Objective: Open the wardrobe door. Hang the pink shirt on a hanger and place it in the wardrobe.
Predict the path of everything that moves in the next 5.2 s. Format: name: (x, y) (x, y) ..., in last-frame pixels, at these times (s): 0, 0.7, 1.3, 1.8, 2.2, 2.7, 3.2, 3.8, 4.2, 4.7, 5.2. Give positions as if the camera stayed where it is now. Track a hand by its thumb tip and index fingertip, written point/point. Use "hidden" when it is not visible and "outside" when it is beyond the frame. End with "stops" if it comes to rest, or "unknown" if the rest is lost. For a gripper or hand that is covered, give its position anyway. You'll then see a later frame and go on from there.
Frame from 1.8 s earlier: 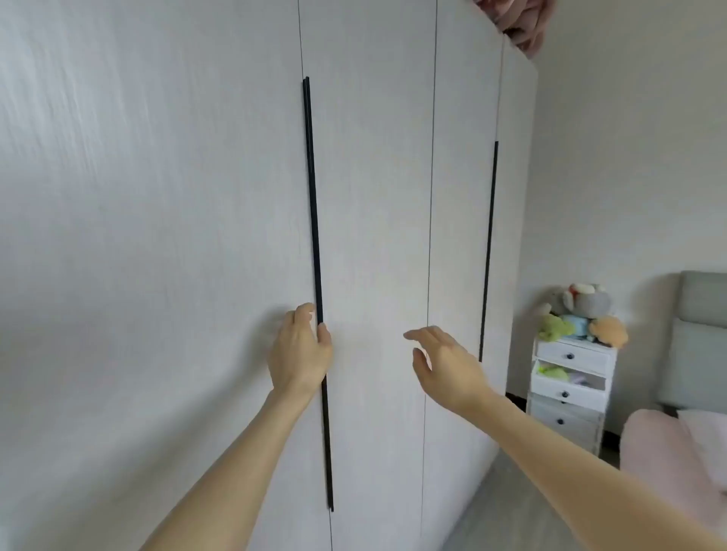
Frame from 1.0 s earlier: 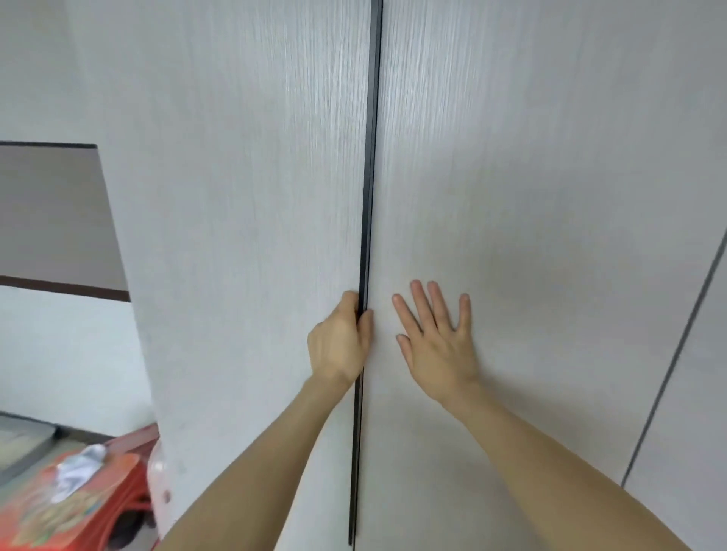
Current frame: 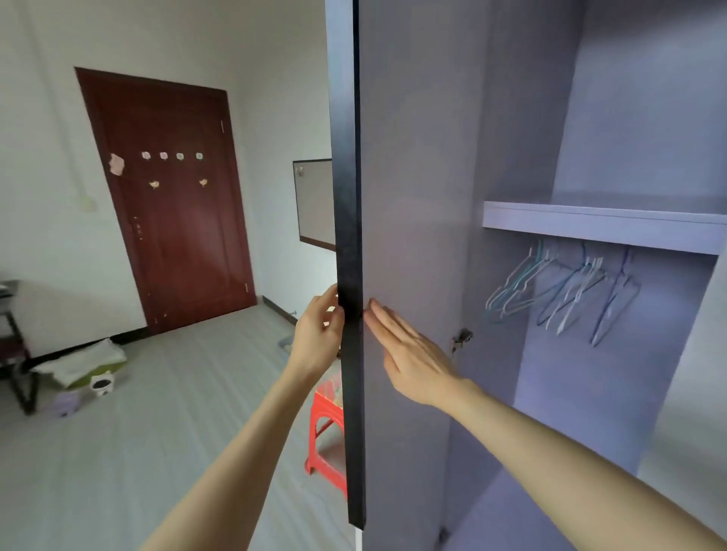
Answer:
wardrobe door with long black handle: (403, 273) (479, 221) stops
plain wardrobe door without handle: (695, 420) (695, 420) outside outside outside hidden hidden hidden hidden hidden hidden
left hand: (337, 307)/(347, 283) (413, 317)/(417, 296) outside/(721, 224) outside outside unknown
right hand: (385, 345)/(364, 303) (490, 346)/(470, 326) outside outside outside unknown

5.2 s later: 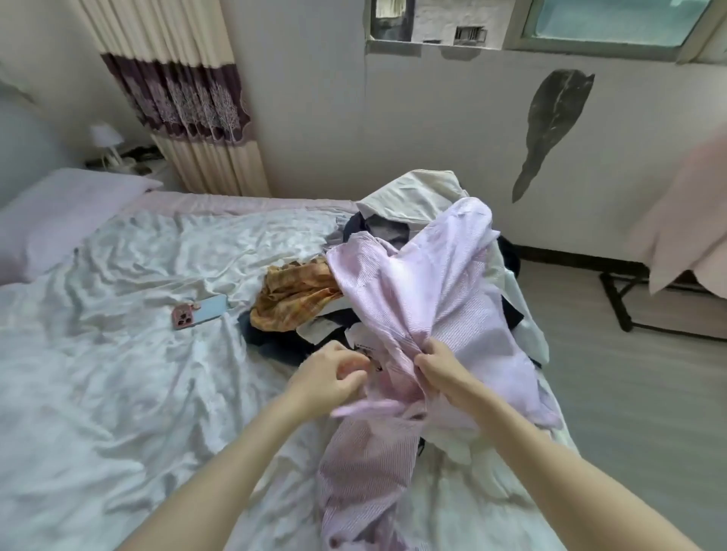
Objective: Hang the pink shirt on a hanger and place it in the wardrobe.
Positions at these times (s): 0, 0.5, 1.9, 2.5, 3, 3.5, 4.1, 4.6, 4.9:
pink striped shirt: (426, 335) (461, 541) hidden hidden hidden hidden hidden hidden hidden
left hand: (366, 369)/(373, 359) (420, 473)/(452, 470) unknown
right hand: (418, 363)/(406, 360) (547, 518)/(551, 543) unknown

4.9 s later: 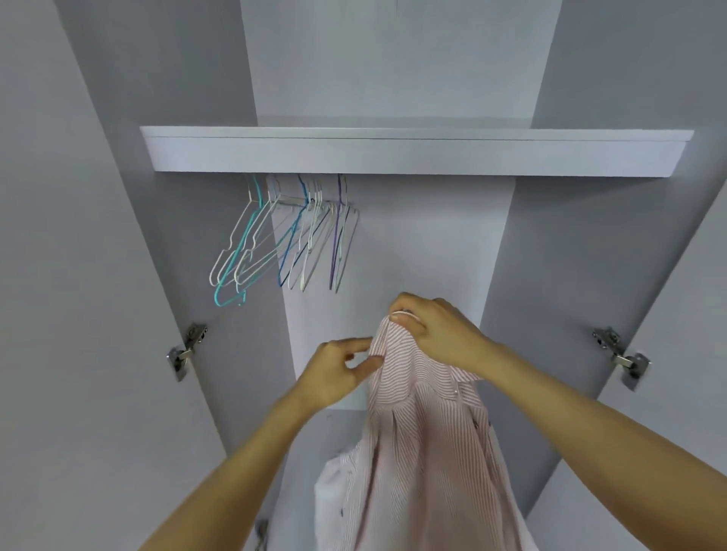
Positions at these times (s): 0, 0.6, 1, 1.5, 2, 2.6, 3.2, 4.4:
pink striped shirt: (420, 449) (428, 432) (380, 424) (263, 388) (265, 374) (348, 447) (367, 499) (283, 483)
pale green wire hanger: (346, 244) (346, 244) (346, 244) (344, 249) (367, 242) (430, 346) (457, 411) (394, 423)
left hand: (380, 360)/(384, 341) (362, 333)/(364, 336) (310, 307)/(314, 310) (257, 291)/(262, 297) (264, 288)/(267, 294) (326, 329)/(329, 333) (346, 353)/(349, 361) (284, 335)/(289, 327)
right hand: (390, 312)/(389, 317) (472, 318)/(461, 310) (428, 340)/(428, 352) (335, 264)/(333, 271) (350, 260)/(349, 260) (431, 372)/(433, 375) (436, 409)/(430, 393) (377, 386)/(376, 398)

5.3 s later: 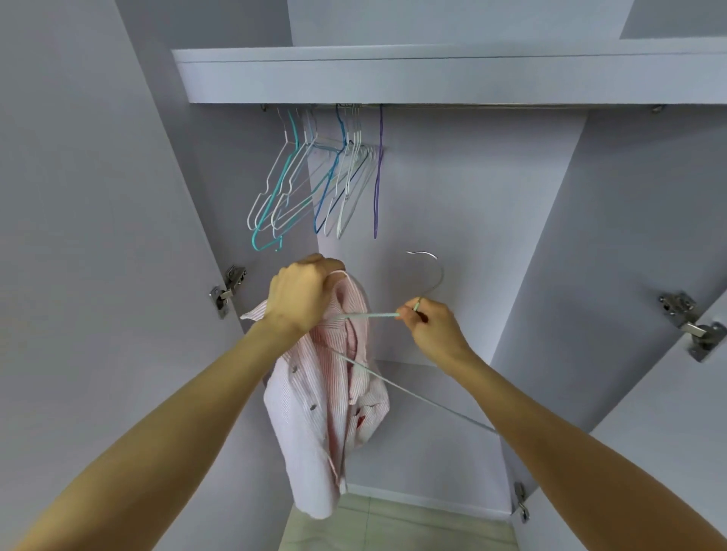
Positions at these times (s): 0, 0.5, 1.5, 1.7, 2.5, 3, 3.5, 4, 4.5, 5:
pink striped shirt: (324, 392) (323, 389) (358, 388) (363, 375) (392, 366) (400, 370) (418, 391) (412, 389) (401, 379) (425, 372)
pale green wire hanger: (407, 358) (409, 346) (387, 353) (386, 324) (391, 260) (439, 283) (427, 299) (434, 297) (422, 291) (420, 269)
left hand: (336, 268)/(340, 269) (322, 291)/(342, 287) (271, 307)/(318, 274) (266, 309)/(304, 277) (304, 255)/(319, 218) (353, 252)/(357, 227) (379, 298)/(383, 275) (409, 264)/(412, 255) (366, 277)/(395, 241) (374, 255)/(395, 231)
right hand: (405, 309)/(399, 318) (420, 300)/(398, 294) (453, 289)/(450, 278) (489, 269)/(486, 257) (455, 369)/(460, 378) (444, 221)/(432, 227) (433, 244)/(418, 259) (432, 271)/(433, 237) (505, 257)/(488, 248) (505, 281)/(496, 269)

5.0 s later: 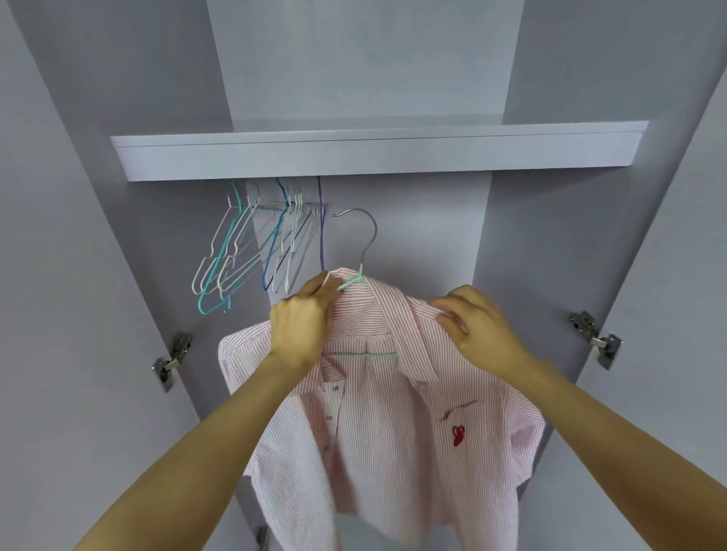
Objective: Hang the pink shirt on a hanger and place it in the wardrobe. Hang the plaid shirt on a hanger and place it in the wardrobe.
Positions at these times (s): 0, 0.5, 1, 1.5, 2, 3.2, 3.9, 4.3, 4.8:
pink striped shirt: (381, 415) (349, 414) (345, 422) (349, 397) (358, 412) (506, 283) (535, 352) stops
pale green wire hanger: (361, 318) (331, 317) (291, 335) (334, 312) (350, 329) (503, 213) (513, 218) stops
left hand: (320, 307)/(337, 284) (297, 300)/(307, 284) (244, 327)/(260, 301) (300, 298)/(311, 278) (324, 297)/(320, 287) (454, 190)/(475, 149) (457, 222)/(472, 172) (523, 400)/(530, 370) unknown
right hand: (439, 319)/(432, 308) (468, 359)/(464, 343) (463, 335)/(465, 343) (433, 336)/(436, 310) (415, 337)/(431, 346) (530, 238)/(522, 238) (528, 263)/(530, 242) (612, 447)/(590, 429) unknown

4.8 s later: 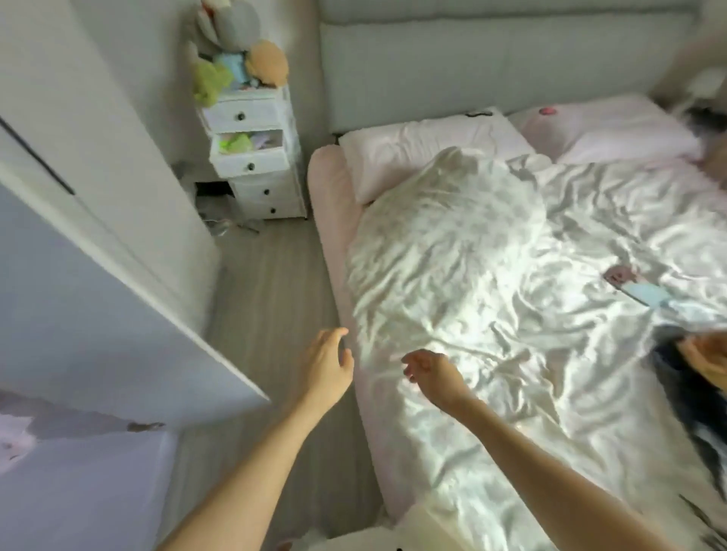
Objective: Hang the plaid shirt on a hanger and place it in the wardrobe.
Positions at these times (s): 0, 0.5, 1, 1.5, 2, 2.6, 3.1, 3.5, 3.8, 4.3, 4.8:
orange plaid shirt: (707, 358) (707, 358) (707, 358) outside outside (350, 338) (43, 415) outside outside outside outside
left hand: (343, 348)/(342, 329) (706, 395)/(712, 385) outside outside outside (81, 280)/(183, 227) outside unknown
right hand: (416, 365)/(400, 365) outside outside outside outside (285, 113)/(283, 167) outside outside outside unknown

